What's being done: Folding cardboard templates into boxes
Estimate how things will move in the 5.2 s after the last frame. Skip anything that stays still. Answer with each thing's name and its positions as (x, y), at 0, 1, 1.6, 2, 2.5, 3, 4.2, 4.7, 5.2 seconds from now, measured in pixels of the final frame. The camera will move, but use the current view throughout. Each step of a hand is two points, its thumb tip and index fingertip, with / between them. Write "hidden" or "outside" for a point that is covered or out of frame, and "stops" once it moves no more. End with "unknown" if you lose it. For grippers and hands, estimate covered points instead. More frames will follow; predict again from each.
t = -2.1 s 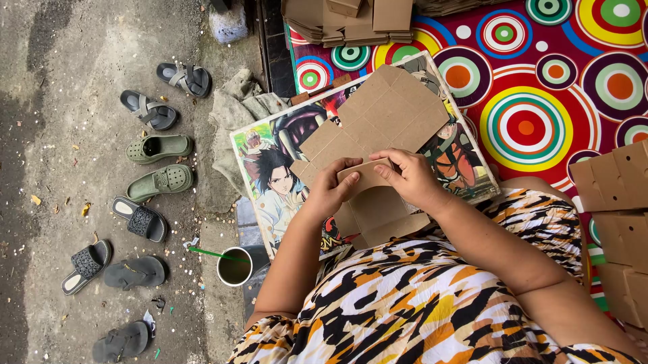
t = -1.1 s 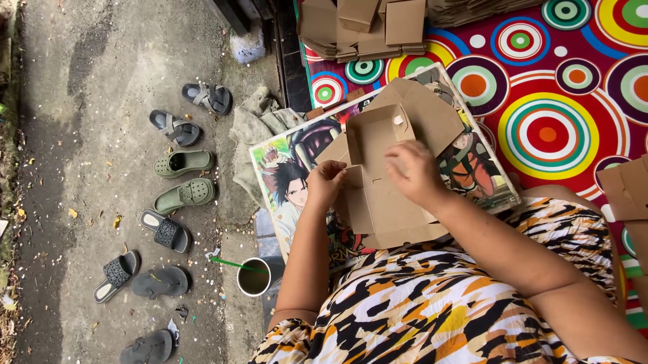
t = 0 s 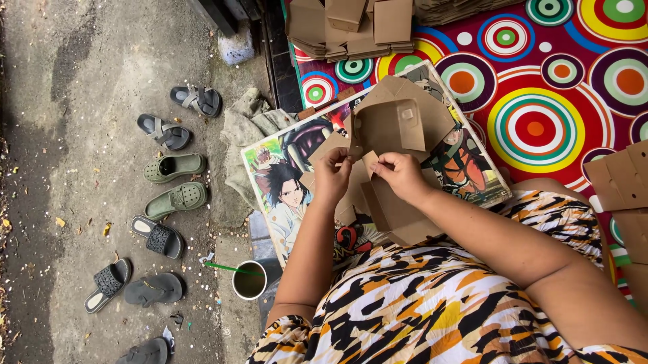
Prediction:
brown cardboard box template: (393, 167) (407, 174) (402, 177) (401, 179) (400, 182) (400, 182) (402, 194) stops
left hand: (351, 157)/(357, 155) (368, 184)/(369, 182) (364, 189)/(364, 186) (362, 191)/(360, 188) (364, 195)/(360, 193) (364, 193)/(359, 192) (365, 204)/(352, 171) (362, 199)/(360, 175) (358, 197)/(360, 179)
right hand: (371, 164)/(374, 169) (381, 172)/(379, 178) (373, 177)/(370, 183) (375, 178)/(372, 181) (373, 189)/(372, 182) (369, 185)/(367, 178) (372, 190)/(375, 190) (362, 188)/(372, 187) (364, 195)/(383, 200)

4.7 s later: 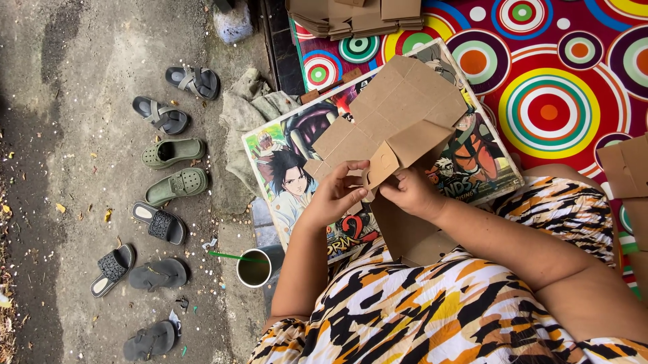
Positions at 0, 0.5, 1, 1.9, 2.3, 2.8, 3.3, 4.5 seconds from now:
brown cardboard box template: (410, 187) (409, 188) (409, 186) (397, 192) (385, 135) (399, 158) (409, 160) (427, 158)
left hand: (367, 191)/(366, 166) (363, 188)/(365, 169) (364, 186)/(365, 169) (365, 186)/(351, 160) (361, 173)/(324, 152) (372, 183)/(343, 133) (370, 169)/(374, 150) (369, 162)/(367, 152)
right hand: (368, 180)/(378, 178) (369, 187)/(389, 192) (367, 186)/(367, 179) (383, 187)/(373, 173) (441, 161)/(457, 144) (459, 147)/(447, 124) (395, 158)/(392, 163) (390, 164)/(392, 169)

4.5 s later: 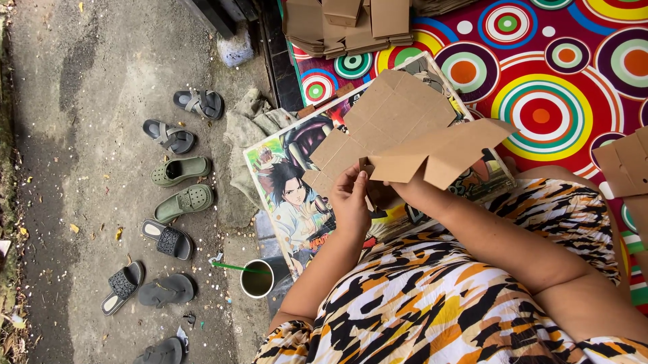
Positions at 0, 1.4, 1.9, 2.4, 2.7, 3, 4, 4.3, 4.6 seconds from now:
brown cardboard box template: (420, 165) (423, 178) (413, 176) (408, 174) (404, 172) (404, 172) (397, 162) stops
left hand: (365, 171)/(363, 161) (372, 176)/(369, 174) (375, 183)/(365, 161) (363, 183)/(358, 166) (359, 182)/(359, 171) (358, 185)/(348, 167) (362, 190)/(356, 180) (363, 190)/(356, 177) (362, 187)/(355, 174)
right hand: (384, 172)/(387, 176) (372, 169)/(380, 179) (365, 167)/(374, 179) (368, 177)/(369, 171) (372, 178)/(374, 181) (370, 179)/(373, 172) (369, 180)/(368, 181) stops

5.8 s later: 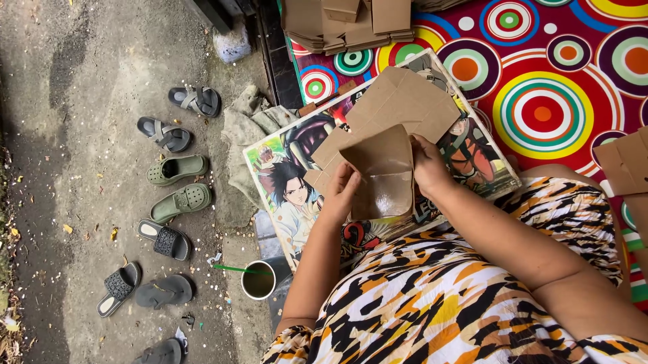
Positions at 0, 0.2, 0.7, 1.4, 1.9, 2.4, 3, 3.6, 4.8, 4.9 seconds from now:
brown cardboard box template: (381, 176) (379, 175) (377, 179) (377, 191) (375, 182) (378, 182) (394, 182) stops
left hand: (359, 174)/(359, 157) (361, 166)/(357, 164) (362, 170)/(359, 177) (345, 164)/(351, 178) (364, 177)/(329, 149) (340, 166)/(344, 172) (358, 179)/(356, 178) (365, 178)/(366, 176) (361, 175)/(360, 178) (362, 175)/(361, 180)
right hand: (410, 137)/(397, 136) (406, 144)/(393, 152) (395, 148)/(391, 160) (395, 148)/(394, 169) (385, 166)/(392, 139) (404, 146)/(403, 130) (381, 170)/(381, 165) (375, 179)/(375, 168) (373, 176)/(379, 151) (373, 177)/(377, 153)

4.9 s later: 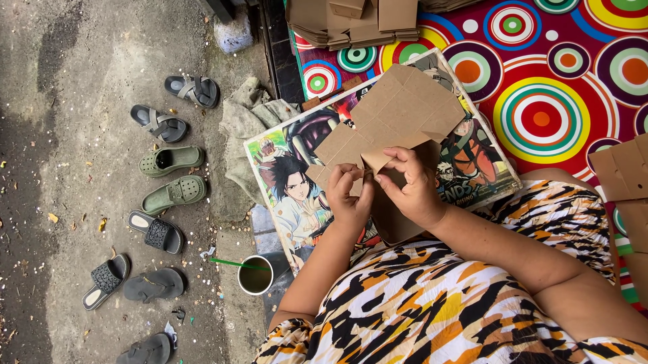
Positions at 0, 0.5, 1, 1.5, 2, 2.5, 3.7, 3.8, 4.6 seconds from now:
left hand: (367, 173)/(367, 177) (367, 173)/(366, 178) (365, 174)/(364, 179) (364, 176)/(363, 180) (364, 177)/(363, 183) (364, 177)/(363, 181) (370, 180)/(351, 168) (380, 183)/(353, 160) (363, 199)/(362, 157)
right hand: (379, 175)/(385, 150) (384, 172)/(399, 160) (381, 171)/(379, 173) (378, 175)/(378, 180) (377, 180)/(381, 177) (375, 179)/(377, 177) (376, 175)/(386, 176) (376, 182)/(382, 187) (369, 188)/(393, 190)

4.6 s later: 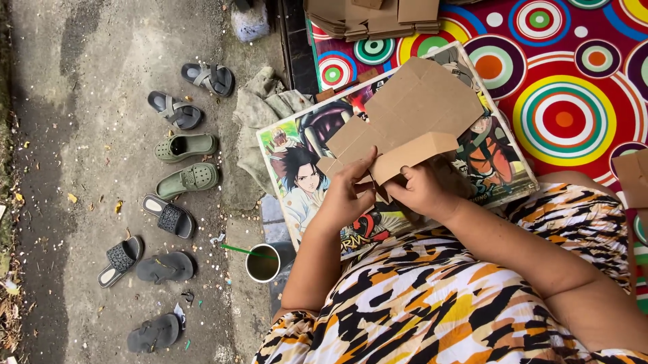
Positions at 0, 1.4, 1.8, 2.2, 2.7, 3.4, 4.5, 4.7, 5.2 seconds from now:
brown cardboard box template: (420, 174) (429, 170) (431, 118) (420, 133) (422, 135) (424, 123) (428, 126) stops
left hand: (371, 191)/(372, 149) (393, 182)/(380, 150) (368, 164)/(367, 137) (379, 156)/(376, 157) (395, 165)/(389, 169) (391, 168)/(388, 169) (393, 168)/(385, 164) (392, 169)/(384, 164) (392, 169)/(387, 171)
right hand: (378, 180)/(403, 183) (394, 172)/(407, 183) (403, 172)/(405, 170) (393, 188)/(393, 171) (395, 194)/(393, 189) (416, 164)/(420, 167) (407, 172)/(404, 169) stops

